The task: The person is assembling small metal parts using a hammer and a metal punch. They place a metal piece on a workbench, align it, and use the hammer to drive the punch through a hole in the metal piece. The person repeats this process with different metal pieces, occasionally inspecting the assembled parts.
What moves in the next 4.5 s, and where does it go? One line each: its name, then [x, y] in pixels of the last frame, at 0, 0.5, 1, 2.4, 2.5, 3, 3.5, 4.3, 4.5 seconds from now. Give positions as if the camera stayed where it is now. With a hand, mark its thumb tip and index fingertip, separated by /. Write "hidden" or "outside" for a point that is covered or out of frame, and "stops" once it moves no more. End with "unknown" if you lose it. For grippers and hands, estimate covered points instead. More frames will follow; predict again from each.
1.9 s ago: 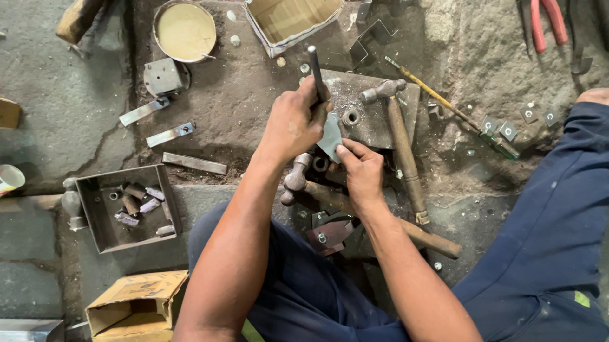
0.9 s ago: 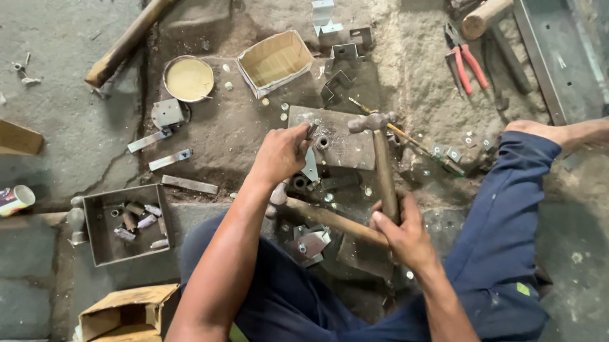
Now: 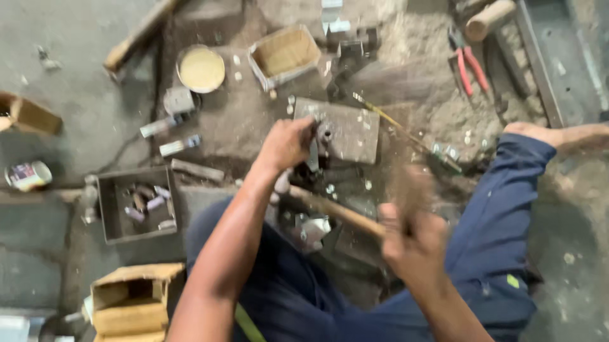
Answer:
tapered flat metal plate with hole: [313, 155] [318, 160] [319, 177] [314, 149] [314, 151] [314, 150] [315, 148] stops
dark tapered steel punch rod: [313, 127] [310, 131] [320, 147] [288, 106] [288, 106] [292, 107] [294, 106] [309, 116] [312, 118]
small ball-peen hammer with wooden handle: [411, 195] [386, 195] [386, 186] [386, 186] [386, 186] [386, 186] [386, 186] [386, 186] [402, 197]
left hand: [306, 147]/[309, 140] [306, 141]/[308, 136] [316, 161]/[319, 152] [303, 124]/[298, 119] [304, 125]/[299, 120] [306, 127]/[300, 122] [306, 127]/[299, 123] [313, 127]/[306, 123] [313, 128]/[309, 124]
right hand: [380, 210]/[387, 193] [394, 209]/[402, 194] [319, 182]/[313, 183] [320, 165]/[315, 163] [320, 164]/[314, 163] [320, 164]/[314, 162] [320, 163]/[313, 161] [375, 191]/[397, 176] [391, 213]/[402, 206]

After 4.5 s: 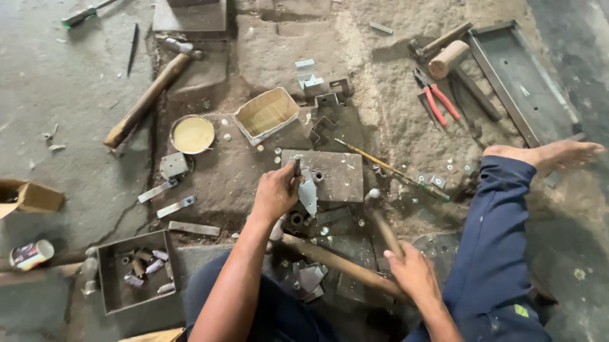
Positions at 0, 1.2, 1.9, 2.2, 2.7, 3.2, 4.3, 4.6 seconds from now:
tapered flat metal plate with hole: [307, 193] [303, 192] [309, 192] [354, 227] [364, 211] [350, 185] [355, 175] [360, 178]
dark tapered steel punch rod: [297, 167] [295, 167] [292, 177] [344, 221] [332, 222] [359, 209] [411, 198] [395, 179]
small ball-peen hammer with wooden handle: [388, 237] [391, 187] [377, 258] [373, 276] stops
left hand: [299, 177]/[295, 173] [293, 186]/[294, 178] [297, 183]/[296, 179] [347, 235]/[347, 214] [339, 208]/[337, 206] [341, 219]/[341, 208] [362, 202]/[341, 165] [366, 206]/[349, 161]
right hand: [388, 251]/[399, 242] [362, 228]/[358, 214] [376, 265]/[376, 235] [359, 240]/[353, 239] [366, 219]/[360, 224] [351, 218]/[358, 194] [410, 196]/[405, 190] [391, 176]/[387, 172]

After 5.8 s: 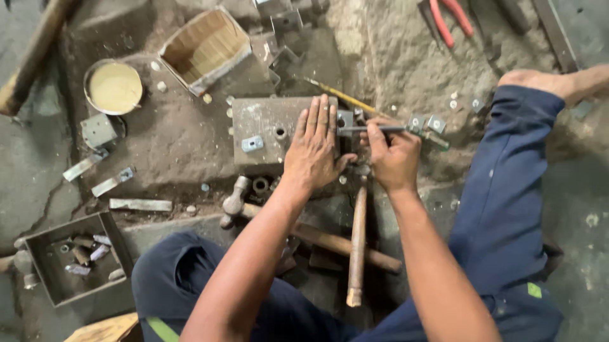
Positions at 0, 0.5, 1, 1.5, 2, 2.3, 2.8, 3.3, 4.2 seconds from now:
tapered flat metal plate with hole: [344, 122] [351, 165] [343, 139] [334, 111] [334, 109] [334, 108] [339, 115] [334, 123] [336, 115]
dark tapered steel punch rod: [375, 128] [364, 108] [355, 91] [344, 74] [307, 82] [355, 136] [364, 106] [362, 105] [359, 105]
left hand: [355, 157]/[330, 105] [342, 197]/[338, 148] [334, 156]/[333, 104] [330, 156]/[323, 104] [336, 151]/[329, 94] [333, 137]/[321, 88] [331, 150]/[322, 98] [330, 158]/[322, 107] [332, 152]/[322, 100]
right hand: [372, 123]/[368, 122] [342, 191]/[342, 183] [342, 104]/[346, 103] [330, 81]/[336, 88] [325, 95]/[330, 97] [343, 126]/[344, 121] [358, 97]/[360, 97] [315, 76]/[324, 76] [341, 113]/[341, 110]

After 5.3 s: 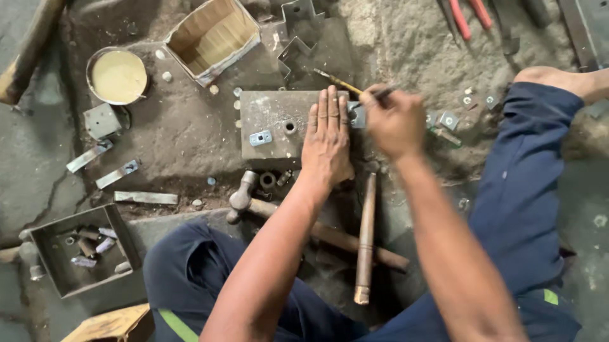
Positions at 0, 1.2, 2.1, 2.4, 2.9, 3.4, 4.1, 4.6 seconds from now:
tapered flat metal plate with hole: [355, 115] [355, 117] [359, 109] [357, 105] [353, 98] [326, 116] [269, 104] [268, 113]
dark tapered steel punch rod: [378, 96] [383, 124] hidden hidden hidden [417, 182] [289, 208] [289, 208]
small ball-peen hammer with wooden handle: [366, 233] [366, 233] [366, 233] [366, 233] [366, 233] [366, 233] [364, 218] [285, 158]
left hand: [346, 152]/[339, 100] [348, 146]/[340, 94] [357, 147]/[349, 96] [358, 138]/[349, 87] [354, 132]/[339, 85] [314, 140]/[316, 130] [264, 119]/[251, 112] [265, 125]/[251, 122]
right hand: [366, 95]/[367, 95] [375, 117]/[375, 118] [356, 130]/[358, 129] [348, 107]/[354, 100] [364, 111]/[368, 107] [388, 161]/[398, 157] [369, 232]/[379, 207] [316, 169]/[315, 132]

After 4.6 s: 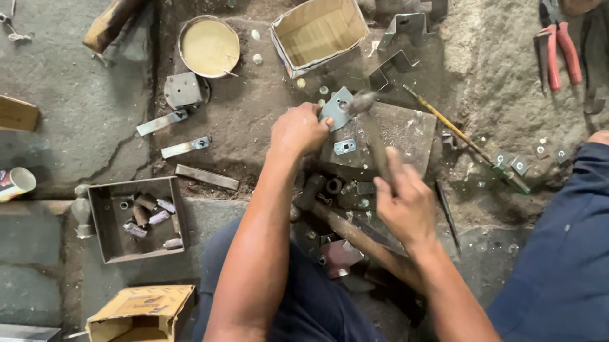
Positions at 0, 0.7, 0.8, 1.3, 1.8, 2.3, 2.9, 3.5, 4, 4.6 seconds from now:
tapered flat metal plate with hole: [337, 109] [346, 112] [346, 110] [352, 89] [351, 119] [350, 114] [345, 113] [338, 110] [334, 105] [344, 114]
small ball-peen hammer with wooden handle: [381, 161] [390, 145] [389, 140] [418, 159] [397, 169] [399, 168] [401, 144] [398, 137] [362, 167] [385, 158]
open white-sided cardboard box: [319, 35] [319, 35] [319, 35] [319, 35] [319, 35] [319, 35] [319, 35] [319, 35] [307, 45] [307, 44]
left hand: [332, 120]/[315, 114] [335, 120]/[325, 115] [332, 119]/[323, 116] [327, 113]/[333, 96] [338, 126]/[319, 106] [337, 111]/[320, 91] [332, 113]/[316, 103] [327, 101]/[314, 84] [331, 104]/[324, 77] [337, 107]/[331, 76]
right hand: [384, 176]/[398, 141] [388, 165]/[408, 132] [390, 166]/[405, 135] [403, 187]/[423, 161] [390, 193]/[405, 174] [393, 194]/[407, 173] [395, 173]/[408, 145] [396, 171]/[412, 140] [376, 182]/[386, 154] [391, 175]/[402, 148]

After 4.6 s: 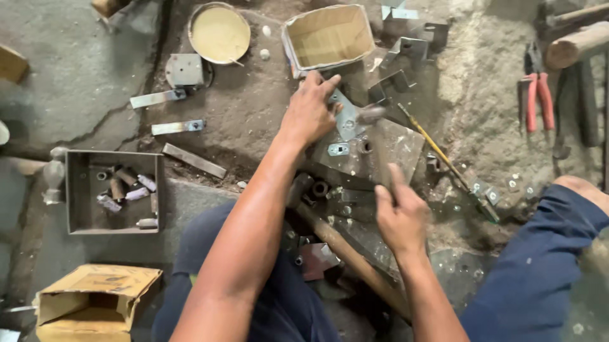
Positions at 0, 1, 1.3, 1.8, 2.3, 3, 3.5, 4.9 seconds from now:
tapered flat metal plate with hole: [344, 115] [345, 110] [345, 111] [347, 93] [374, 204] [380, 212] [379, 214] [380, 190]
small ball-peen hammer with wooden handle: [383, 163] [373, 162] [373, 166] [403, 202] [413, 192] stops
open white-sided cardboard box: [328, 39] [326, 17] stops
dark rusty bent metal piece: hidden hidden hidden hidden [554, 339] [554, 339] [554, 339] [514, 305]
left hand: [340, 107]/[339, 75] [344, 100]/[344, 77] [344, 103]/[344, 80] [346, 76]/[347, 69] [376, 186]/[376, 178] [371, 224]/[369, 228] [372, 226]/[356, 226] [378, 203]/[376, 199]
right hand: [384, 181]/[397, 157] [376, 187]/[388, 161] [376, 191]/[388, 165] [404, 210]/[396, 198] [393, 230]/[389, 213] [387, 238]/[384, 220] [382, 235]/[374, 227] [492, 311]/[503, 311]

